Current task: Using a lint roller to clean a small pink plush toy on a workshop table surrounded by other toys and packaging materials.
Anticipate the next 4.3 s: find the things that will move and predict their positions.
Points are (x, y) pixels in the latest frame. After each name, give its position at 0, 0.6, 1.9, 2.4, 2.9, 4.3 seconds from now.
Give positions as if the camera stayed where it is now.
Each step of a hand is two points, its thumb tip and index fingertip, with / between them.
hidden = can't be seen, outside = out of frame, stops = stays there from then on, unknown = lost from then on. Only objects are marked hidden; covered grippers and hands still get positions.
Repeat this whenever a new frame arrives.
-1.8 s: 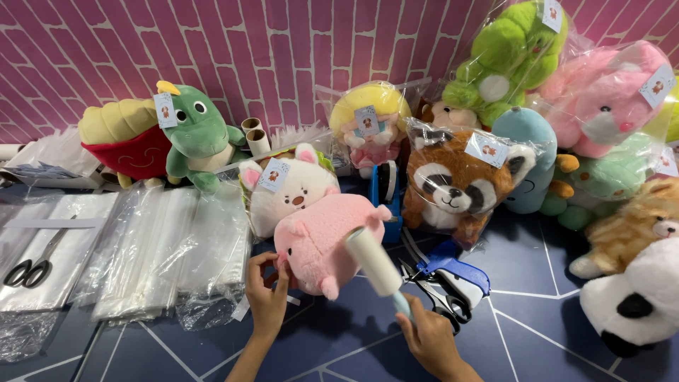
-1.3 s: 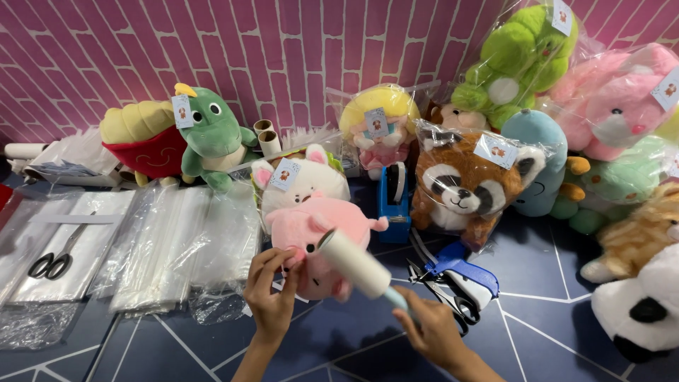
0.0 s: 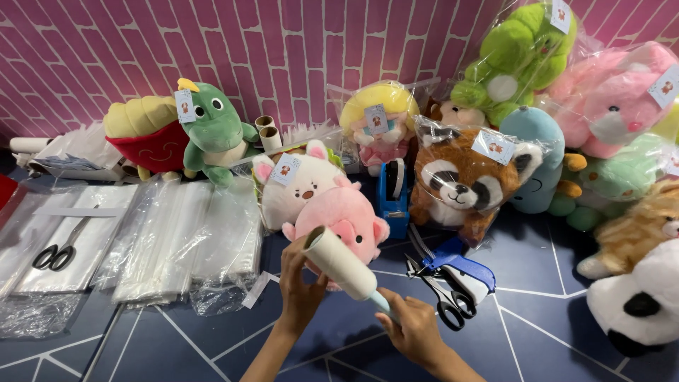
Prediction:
small pink pig plush: (337, 227) (318, 227) (321, 232) (321, 233) (341, 221) (339, 229)
lint roller with light blue handle: (347, 270) (396, 237) (383, 235) (381, 246) (363, 262) (401, 231)
left hand: (334, 263)/(314, 244) (323, 258)/(316, 268) (324, 269)/(350, 269) (337, 282)/(340, 270) (324, 274)/(330, 280) (317, 253)/(304, 242)
right hand: (377, 314)/(378, 292) (412, 291)/(406, 272) (406, 281)/(403, 270) (399, 296)/(398, 279) (389, 301)/(389, 282) (410, 284)/(409, 268)

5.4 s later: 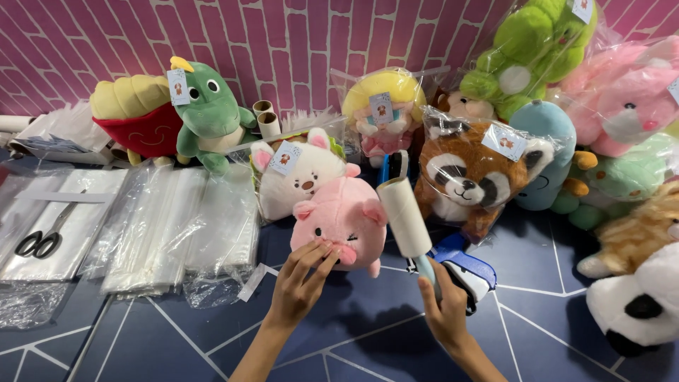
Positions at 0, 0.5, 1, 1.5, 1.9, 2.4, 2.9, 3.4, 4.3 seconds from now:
small pink pig plush: (339, 224) (331, 229) (327, 232) (329, 242) (337, 245) (346, 246) (341, 247) (324, 237) (322, 226)
lint roller with light blue handle: (407, 225) (379, 247) (375, 240) (400, 221) (406, 219) (410, 221) (372, 240) (364, 258) (359, 252)
left hand: (328, 256)/(338, 251) (311, 262)/(316, 254) (299, 270)/(300, 262) (316, 252)/(287, 213) (312, 259)/(312, 222) (357, 293)/(328, 227) (341, 285)/(318, 223) (310, 246)/(290, 217) (339, 264)/(316, 227)
right hand: (424, 278)/(424, 258) (406, 294)/(404, 271) (402, 288)/(399, 269) (415, 271)/(412, 257) (421, 270)/(421, 252) (427, 274)/(428, 252) (401, 286)/(402, 267) (392, 302)/(390, 281) (384, 297)/(385, 274)

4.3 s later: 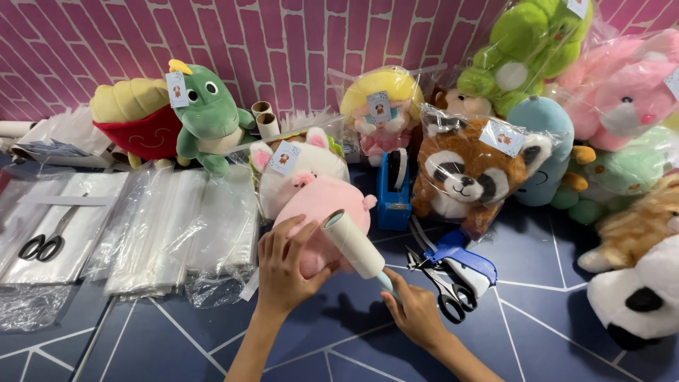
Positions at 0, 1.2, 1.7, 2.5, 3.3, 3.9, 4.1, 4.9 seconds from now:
small pink pig plush: (320, 224) (326, 227) (335, 233) (326, 232) (339, 223) (323, 225) stops
lint roller with light blue handle: (359, 249) (374, 242) (389, 226) (372, 236) (380, 230) (369, 245) (378, 251) (384, 228)
left hand: (338, 261)/(315, 224) (320, 267)/(305, 219) (323, 256)/(301, 213) (317, 249)/(277, 216) (355, 269)/(286, 218) (313, 255)/(292, 221) (320, 252)/(297, 218) (307, 250)/(293, 221)
right hand: (384, 294)/(385, 271) (396, 290)/(396, 272) (404, 277)/(408, 260) (395, 283)/(395, 264) (398, 281)/(398, 263) (392, 288)/(394, 269) (394, 295)/(396, 273) (398, 278)/(393, 271)

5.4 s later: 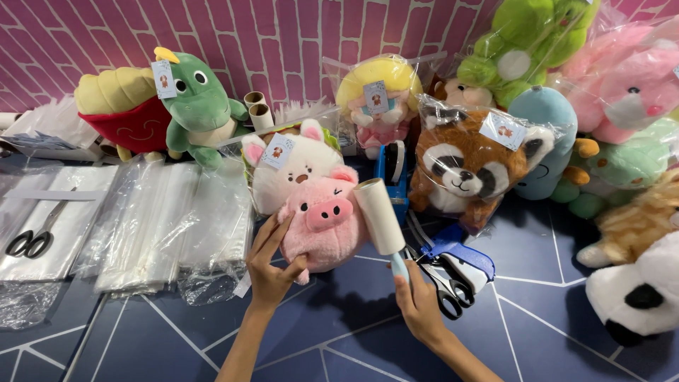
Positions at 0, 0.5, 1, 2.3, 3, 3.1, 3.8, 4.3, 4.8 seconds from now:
small pink pig plush: (324, 222) (325, 223) (330, 225) (334, 240) (336, 235) stops
lint roller with light blue handle: (382, 224) (390, 222) (395, 215) (367, 210) (393, 185) (390, 201) (390, 197) (389, 208) (384, 215)
left hand: (310, 254)/(291, 219) (308, 251)/(295, 217) (313, 258)/(291, 215) (315, 274)/(303, 218) (313, 274)/(303, 218) (313, 274)/(303, 217) (315, 274)/(305, 219) (315, 272)/(305, 219) (316, 274)/(303, 234)
right hand: (400, 276)/(390, 267) (403, 274)/(394, 262) (414, 266)/(411, 246) (416, 244)/(412, 226) (433, 231)/(428, 215) (428, 244)/(422, 227) (420, 239)/(417, 227) (419, 249)/(415, 240) (418, 248)/(416, 239)

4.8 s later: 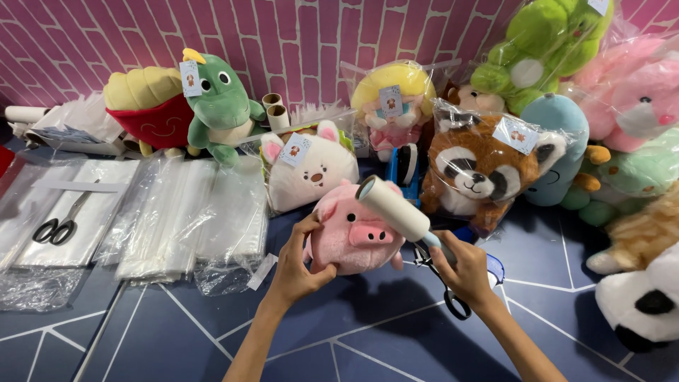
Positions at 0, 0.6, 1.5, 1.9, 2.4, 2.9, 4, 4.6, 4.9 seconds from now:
small pink pig plush: (355, 229) (358, 221) (338, 229) (317, 243) (322, 244) (326, 243) (337, 231) stops
lint roller with light blue handle: (399, 213) (409, 199) (395, 218) (385, 220) (381, 237) (380, 223) (408, 226) (394, 249) (395, 257)
left hand: (333, 266)/(322, 227) (338, 262)/(325, 210) (290, 226)/(298, 220) (286, 229)/(297, 222) (303, 234)/(310, 227) (303, 235)/(315, 226) (352, 264)/(339, 217) (363, 276)/(342, 217) (362, 270)/(342, 217)
right hand: (431, 246)/(429, 237) (436, 242)/(434, 235) (422, 255)/(420, 246) (418, 257)/(418, 249) (410, 273)/(406, 266) (410, 264)/(407, 257) (439, 257)/(435, 250) (433, 262)/(442, 275) (434, 266)/(448, 279)

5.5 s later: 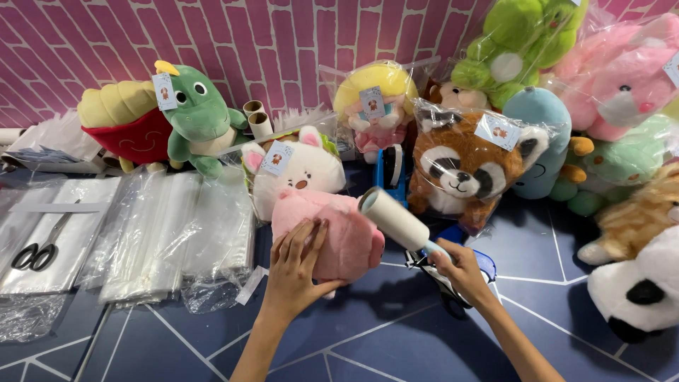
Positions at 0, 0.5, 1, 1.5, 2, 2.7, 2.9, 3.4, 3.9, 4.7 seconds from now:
small pink pig plush: (326, 236) (324, 235) (327, 236) (324, 236) (331, 230) (339, 225) (339, 225) (335, 223) (342, 225) (342, 220)
lint roller with light blue handle: (400, 224) (379, 244) (396, 217) (370, 220) (381, 211) (367, 292) (376, 272) (376, 264) (355, 280) (369, 266)
left hand: (348, 280)/(325, 226) (348, 280)/(326, 225) (346, 281)/(328, 225) (340, 270)/(324, 230) (313, 260)/(317, 229) (315, 255)/(306, 233) (289, 254)/(306, 235) (300, 264)/(290, 257) (310, 261)/(306, 257) (317, 275)/(309, 259)
right hand: (434, 252)/(434, 266) (414, 263)/(421, 276) (426, 251)/(424, 265) (410, 248)/(420, 259) (423, 245)/(424, 254) (409, 295)/(419, 293) (417, 281)/(421, 278) (419, 278)/(427, 279) (401, 301)/(411, 302) (409, 297)/(417, 290)

